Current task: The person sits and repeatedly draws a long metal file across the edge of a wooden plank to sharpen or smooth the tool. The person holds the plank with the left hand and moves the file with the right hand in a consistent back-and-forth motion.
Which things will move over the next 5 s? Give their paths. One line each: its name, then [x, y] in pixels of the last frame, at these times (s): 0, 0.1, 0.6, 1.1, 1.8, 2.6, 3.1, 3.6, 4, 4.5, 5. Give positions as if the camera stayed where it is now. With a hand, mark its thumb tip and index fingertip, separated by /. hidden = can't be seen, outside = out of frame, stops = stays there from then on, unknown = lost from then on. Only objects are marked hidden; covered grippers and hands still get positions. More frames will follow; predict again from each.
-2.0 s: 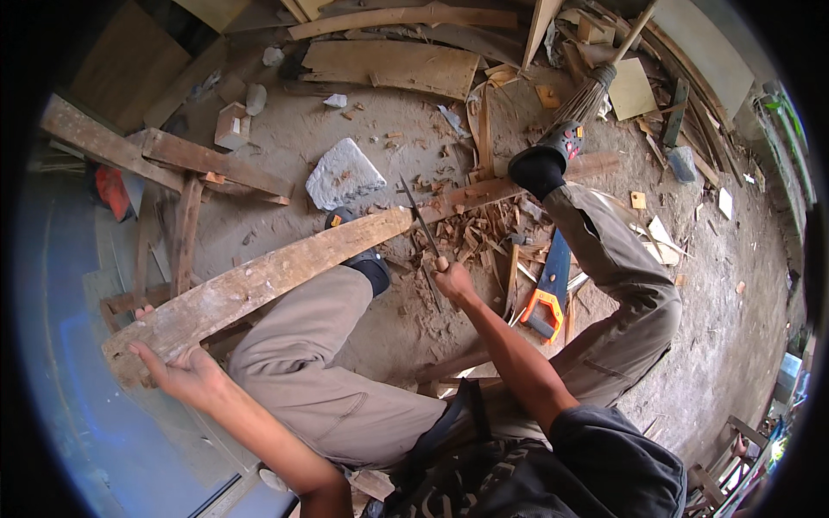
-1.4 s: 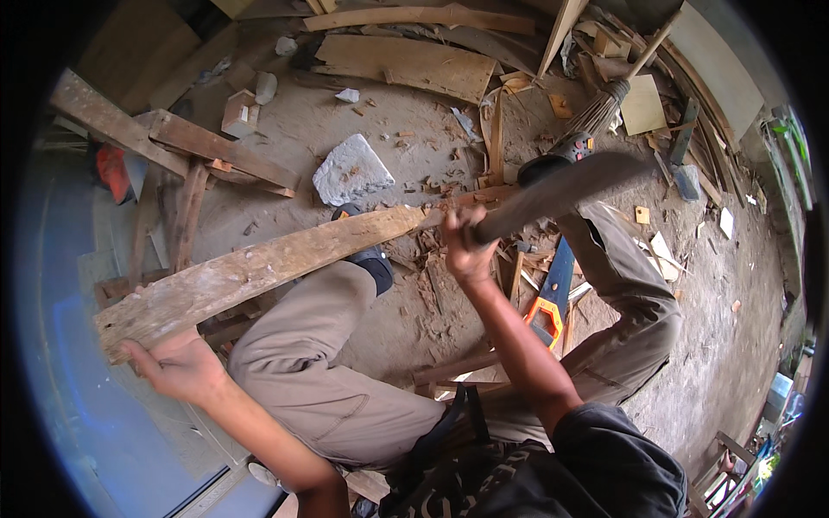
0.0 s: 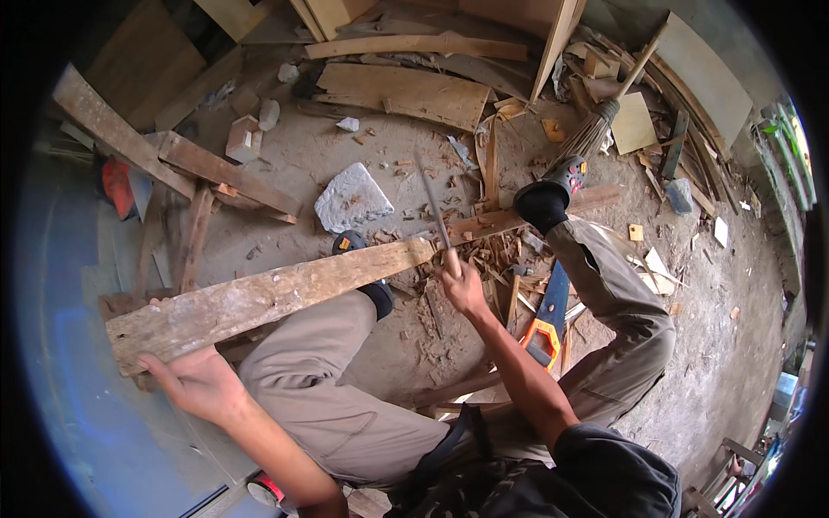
wooden plank with pointed end: [269, 295] [263, 301] [269, 291] [265, 299] [256, 305] [269, 304] [271, 300] [273, 294] [266, 299] [268, 304] [265, 310]
long metal blade with wooden handle: [437, 214] [490, 135] [429, 250] [513, 118] [474, 156] [426, 260] [435, 239] [459, 213] [555, 167] [440, 219] [444, 254]
left hand: [138, 360]/[141, 319] [138, 364]/[139, 323] [137, 357]/[143, 314] [149, 341]/[148, 307] [160, 333]/[152, 302] [159, 350]/[151, 309] [151, 359]/[143, 318] [155, 351]/[149, 303] [143, 353]/[142, 309] [148, 350]/[151, 306] [150, 361]/[151, 319]
right hand: [440, 271]/[446, 273] [445, 247]/[452, 254] [437, 308]/[444, 308] [459, 241]/[462, 237] [456, 235]/[460, 251] [432, 308]/[439, 314] [440, 291]/[447, 293] [454, 267]/[460, 271] [445, 250]/[451, 253] [440, 274]/[445, 282] [445, 301]/[450, 298]

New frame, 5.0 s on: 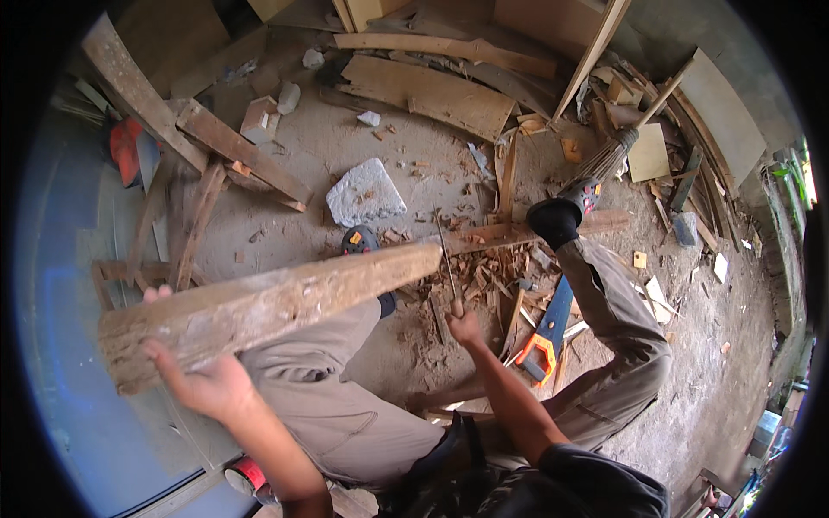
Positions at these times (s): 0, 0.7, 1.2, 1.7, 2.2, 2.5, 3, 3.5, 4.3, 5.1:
wooden plank with pointed end: [272, 306] [276, 310] [278, 299] [279, 296] [279, 298] [275, 297] [274, 290] [270, 285] [282, 290] [294, 291]
long metal blade with wooden handle: [448, 265] [441, 247] [486, 127] [442, 261] [535, 114] [444, 262] [444, 251] [577, 108] [520, 105] [458, 240]
left hand: [146, 348]/[150, 303] [140, 386]/[140, 317] [139, 341]/[147, 293] [140, 336]/[149, 284] [140, 333]/[149, 291] [138, 331]/[147, 288] [135, 333]/[144, 282] [134, 308]/[142, 265] [135, 319]/[141, 282] [153, 306]/[161, 276]
right hand: [445, 311]/[450, 310] [426, 299]/[432, 304] [453, 220]/[463, 222] [435, 306]/[445, 315] [466, 200]/[477, 223] [452, 292]/[458, 294] [443, 293]/[446, 303] [489, 175]/[496, 197] [490, 180]/[496, 198] [456, 290]/[463, 299]

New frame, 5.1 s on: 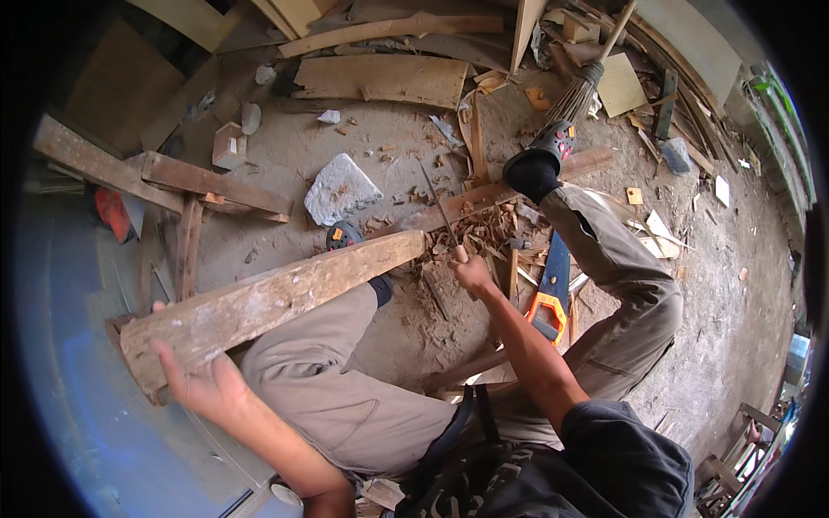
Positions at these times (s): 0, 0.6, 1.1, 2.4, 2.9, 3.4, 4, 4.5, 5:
wooden plank with pointed end: [272, 299] [275, 289] [273, 295] [254, 306] [256, 312] [262, 311] [263, 317] [272, 315] [267, 311]
long metal blade with wooden handle: [442, 211] [447, 229] [449, 235] [430, 239] [448, 98] [431, 246] [459, 167] [446, 248] [428, 198]
left hand: [148, 342]/[154, 314] [135, 357]/[141, 330] [127, 378]/[132, 332] [138, 421]/[125, 353] [140, 424]/[128, 362] [147, 427]/[136, 363] [143, 427]/[133, 363] [139, 421]/[138, 366] [133, 410]/[139, 364]
right hand: [451, 262]/[460, 270] [456, 274]/[465, 278] [457, 279]/[463, 271] [438, 280]/[451, 279] [413, 211]/[424, 219] [441, 289]/[451, 295] [451, 236]/[457, 242] [454, 291]/[464, 291] [426, 246]/[440, 255]

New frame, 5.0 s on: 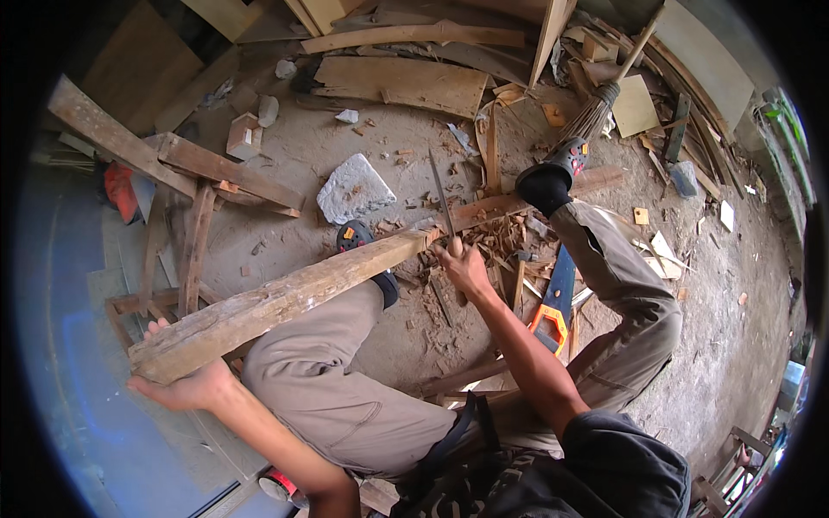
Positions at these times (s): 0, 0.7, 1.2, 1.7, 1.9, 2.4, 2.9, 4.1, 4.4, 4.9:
wooden plank with pointed end: [278, 300] [283, 298] [281, 299] [283, 302] [277, 286] [275, 280] [272, 275] [276, 289] [282, 286] [277, 303]
long metal blade with wooden handle: [444, 205] [447, 244] [531, 251] [450, 245] [446, 227] [543, 195] [449, 213] outside [452, 234] [460, 208]
left hand: [130, 387]/[140, 340] [129, 385]/[140, 337] [129, 378]/[142, 336] [126, 384]/[137, 337] [125, 366]/[133, 332] [143, 321]/[144, 311] [129, 351]/[135, 317] [131, 347]/[139, 320] [130, 341]/[139, 312] [124, 389]/[126, 347]
right hand: [438, 251]/[451, 261] [450, 283]/[459, 292] [455, 252]/[461, 261] [450, 289]/[458, 296] [447, 272]/[453, 277] [454, 229]/[462, 236] [448, 256]/[457, 268] [539, 18]/[537, 30] [464, 274]/[469, 270] [468, 265]/[475, 271]

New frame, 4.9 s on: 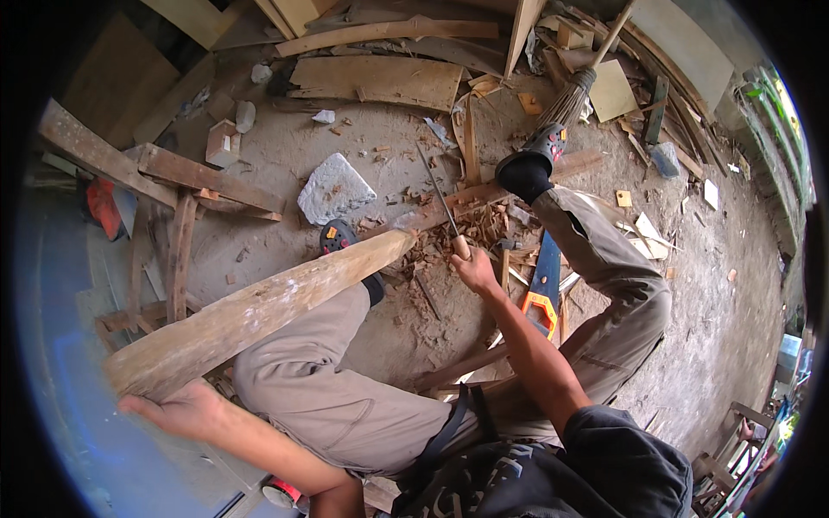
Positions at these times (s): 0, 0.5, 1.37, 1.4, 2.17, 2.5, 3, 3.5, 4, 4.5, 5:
wooden plank with pointed end: [266, 306] [273, 289] [277, 307] [278, 308] [274, 289] [274, 297] [271, 301] [280, 289] [279, 298] [268, 308] [289, 285]
long metal blade with wooden handle: [443, 201] [443, 235] [432, 236] [434, 235] [497, 253] [435, 215] [564, 101] [444, 128] [445, 244] [452, 223] [449, 232]
left hand: [121, 402]/[119, 360] [121, 383]/[125, 334] [135, 402]/[135, 366] [135, 403]/[135, 364] [125, 389]/[137, 340] [137, 398]/[143, 350] [130, 395]/[139, 347] [129, 363]/[133, 342] [139, 349]/[145, 330] [131, 384]/[133, 357] [148, 345]/[155, 334]
right hand: [454, 256]/[462, 262] [444, 278]/[455, 284] [442, 289]/[452, 293] [442, 286]/[452, 290] [447, 239]/[452, 239] [442, 260]/[444, 269] [462, 190]/[468, 191] [450, 207]/[458, 213] [450, 282]/[458, 288] [460, 270]/[470, 278] [451, 272]/[462, 275]

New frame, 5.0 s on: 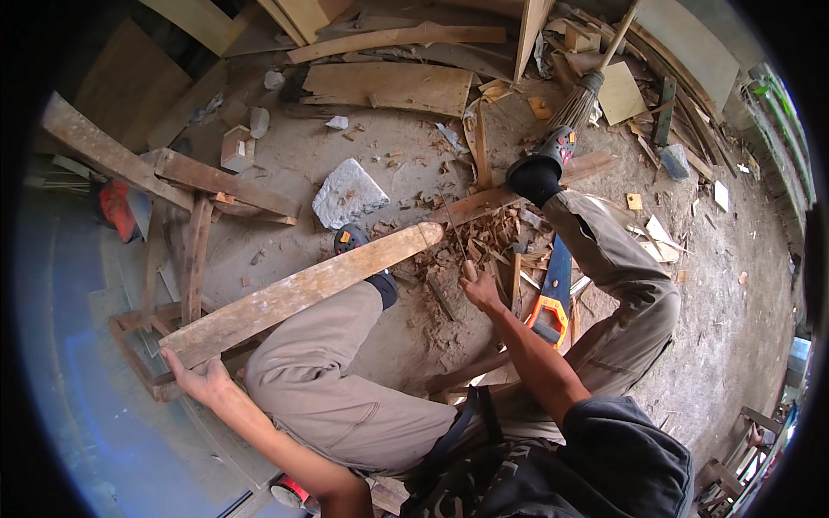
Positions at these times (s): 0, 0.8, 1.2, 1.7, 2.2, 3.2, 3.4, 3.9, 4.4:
wooden plank with pointed end: [301, 290] [301, 292] [303, 297] [301, 301] [298, 306] [337, 249] [325, 235] [340, 254] [350, 256]
long metal blade with wooden handle: [457, 237] [446, 242] [520, 181] [450, 245] [466, 214] [460, 212] [468, 212] [457, 222] [465, 210]
left hand: [161, 347]/[168, 337] [162, 350]/[172, 343] [165, 360]/[174, 353] unknown
right hand: [459, 277]/[470, 280] [453, 289]/[459, 295] [447, 251]/[457, 257] [448, 280]/[455, 286] [434, 240]/[430, 246] [450, 246]/[450, 247] [457, 265]/[462, 262] [454, 277]/[458, 271] [455, 265]/[459, 258]

